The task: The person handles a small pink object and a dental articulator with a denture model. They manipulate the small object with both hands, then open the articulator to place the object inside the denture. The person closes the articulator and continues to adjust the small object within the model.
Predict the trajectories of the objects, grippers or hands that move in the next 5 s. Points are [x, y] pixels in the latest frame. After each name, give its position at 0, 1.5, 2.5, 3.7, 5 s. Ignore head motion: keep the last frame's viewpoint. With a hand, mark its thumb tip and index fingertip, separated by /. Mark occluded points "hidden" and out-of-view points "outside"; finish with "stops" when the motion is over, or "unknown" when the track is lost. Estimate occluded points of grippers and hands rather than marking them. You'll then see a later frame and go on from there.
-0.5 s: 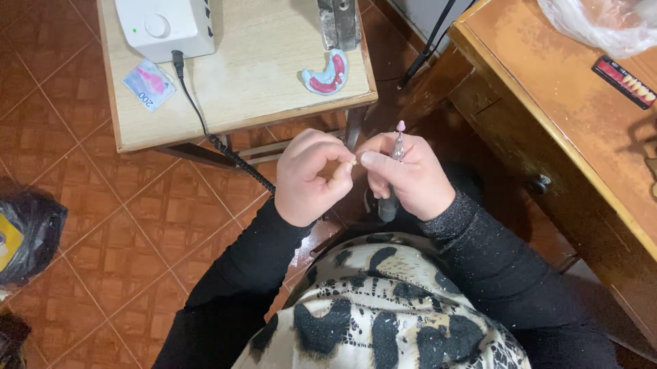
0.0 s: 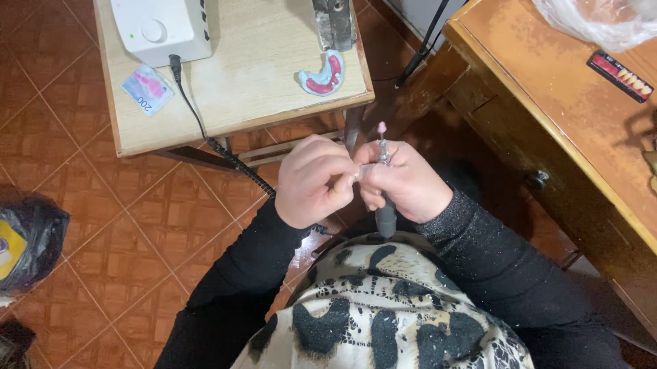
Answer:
dental rotary handpiece with pink bur: [384, 167] [391, 178] [371, 189] stops
small ivory denture tooth: [356, 175] [348, 166] [344, 196] [348, 191] [350, 191]
left hand: [349, 173]/[349, 168] [346, 167]/[333, 163] [342, 196]/[319, 179] [344, 191]/[317, 173] [344, 189]/[317, 172]
right hand: [359, 170]/[357, 177] [359, 175]/[351, 161] [347, 209]/[367, 190] [349, 205]/[369, 193] [349, 202]/[374, 192]

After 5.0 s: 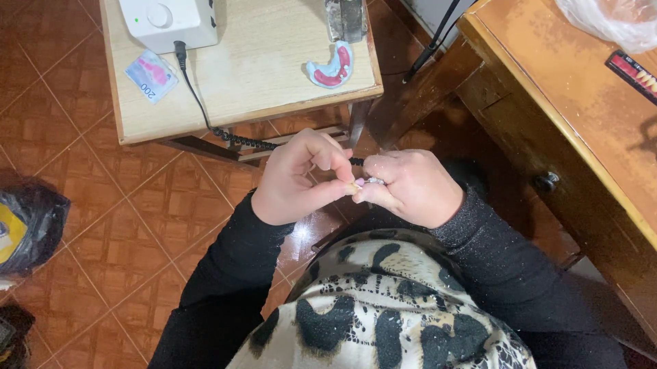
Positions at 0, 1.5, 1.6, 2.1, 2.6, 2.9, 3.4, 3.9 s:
left hand: [349, 183]/[323, 166] [349, 185]/[316, 174] [348, 185]/[313, 174] [347, 185]/[314, 173] [347, 185]/[314, 171] [347, 183]/[315, 169] [347, 182]/[317, 168] [347, 188]/[311, 178]

